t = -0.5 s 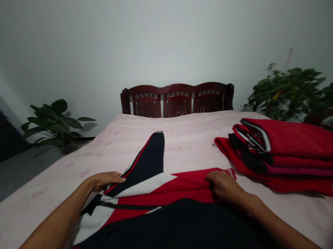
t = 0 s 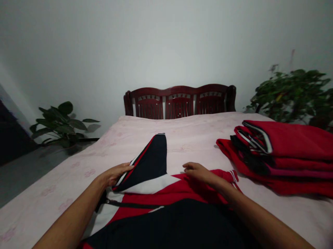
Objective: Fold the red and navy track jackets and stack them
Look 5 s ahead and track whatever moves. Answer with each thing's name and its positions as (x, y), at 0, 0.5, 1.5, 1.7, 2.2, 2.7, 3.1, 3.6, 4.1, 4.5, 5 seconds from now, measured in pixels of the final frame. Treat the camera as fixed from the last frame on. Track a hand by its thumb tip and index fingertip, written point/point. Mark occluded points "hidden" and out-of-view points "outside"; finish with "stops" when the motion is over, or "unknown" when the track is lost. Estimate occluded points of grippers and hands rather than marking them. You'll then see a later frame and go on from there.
red and navy track jacket: (169, 206) (167, 208) (170, 210) (168, 210) (171, 213) (171, 212) (175, 214) (176, 218) stops
left hand: (138, 169)/(142, 167) (131, 181)/(133, 180) (145, 184)/(148, 178) (132, 184)/(136, 178) (131, 178)/(131, 182) (130, 174)/(127, 179) (165, 212)/(169, 203) (150, 218)/(154, 220) (138, 194)/(142, 192) (134, 191)/(134, 180) (161, 215)/(170, 207)
right hand: (188, 173)/(184, 168) (162, 160)/(158, 161) (176, 154)/(173, 150) (203, 153)/(202, 148) (231, 166)/(231, 158) (225, 174)/(222, 168) (226, 176)/(222, 171) (236, 179)/(233, 173) (236, 170)/(236, 162) (224, 175)/(225, 170) (229, 171)/(233, 167)

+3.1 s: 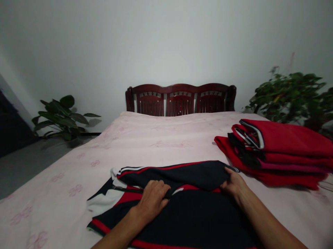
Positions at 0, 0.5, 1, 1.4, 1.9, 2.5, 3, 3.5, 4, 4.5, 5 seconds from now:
red and navy track jacket: (174, 199) (175, 202) (175, 203) (174, 202) (174, 204) (176, 205) (176, 203) (178, 204) (178, 204) (176, 203) (179, 205)
left hand: (166, 197)/(169, 190) (152, 201)/(156, 202) (142, 181)/(145, 180) (137, 180)/(136, 171) (162, 199)/(170, 193) (150, 214)/(156, 214) (154, 192)/(160, 192) (143, 183)/(146, 179) (137, 179)/(135, 183) (132, 178)/(135, 174) (166, 198)/(170, 186)
right hand: (221, 168)/(217, 164) (230, 171)/(228, 166) (230, 163)/(231, 156) (219, 168)/(221, 164) (224, 165)/(228, 161) (229, 173)/(228, 164) (223, 169)/(219, 167) (226, 177)/(219, 174) (234, 185)/(223, 179) (218, 180)/(217, 170) (209, 187)/(209, 176)

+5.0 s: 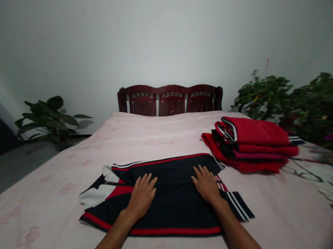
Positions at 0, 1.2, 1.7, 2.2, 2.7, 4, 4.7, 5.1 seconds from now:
red and navy track jacket: (166, 194) (169, 196) (168, 195) (166, 200) (164, 199) stops
left hand: (155, 188)/(158, 178) (131, 191)/(132, 187) (135, 204)/(138, 197) (133, 189)/(131, 196) (139, 164)/(137, 161) (139, 160)/(130, 163) (122, 163)/(121, 164) (116, 169)/(118, 168)
right hand: (193, 177)/(194, 167) (196, 175)/(195, 168) (190, 179)/(188, 179) (181, 194)/(177, 190) (161, 197)/(161, 185) (164, 188)/(166, 176) (157, 187)/(151, 181) (143, 197)/(138, 186)

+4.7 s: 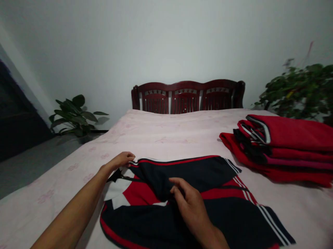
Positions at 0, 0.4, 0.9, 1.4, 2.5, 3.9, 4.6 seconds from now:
red and navy track jacket: (177, 201) (178, 200) (178, 201) (180, 204) (182, 200) (180, 197) (183, 196)
left hand: (138, 159)/(136, 160) (132, 164)/(134, 164) (135, 155)/(137, 155) (142, 169)/(145, 165) (148, 196)/(148, 194) (118, 184)/(116, 179) (167, 182)/(164, 172)
right hand: (175, 188)/(168, 181) (159, 196)/(153, 184) (166, 182)/(159, 180) (191, 180)/(191, 182) (222, 186)/(226, 190) (217, 177)/(219, 168) (218, 177)/(218, 169)

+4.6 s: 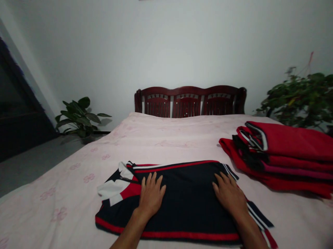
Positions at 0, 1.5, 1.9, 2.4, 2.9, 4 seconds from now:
right hand: (216, 182)/(216, 174) (226, 183)/(221, 178) stops

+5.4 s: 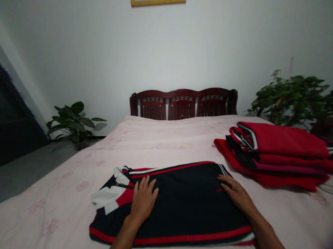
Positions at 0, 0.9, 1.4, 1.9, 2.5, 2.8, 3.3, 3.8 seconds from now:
red and navy track jacket: (174, 203) (174, 203) (171, 203) (170, 205) (162, 203) (150, 205) stops
left hand: (156, 189)/(155, 180) (156, 189)/(155, 180) (155, 189)/(156, 180) (215, 199)/(215, 184) (195, 167)/(208, 169) (161, 172)/(170, 175) (160, 178)/(151, 165) (152, 172)/(154, 169)
right hand: (221, 183)/(217, 179) (221, 184)/(217, 179) (234, 181)/(231, 177) (228, 179)/(224, 184) (203, 173)/(198, 168) (166, 178)/(162, 171) (166, 193)/(159, 190) (174, 189)/(169, 184)

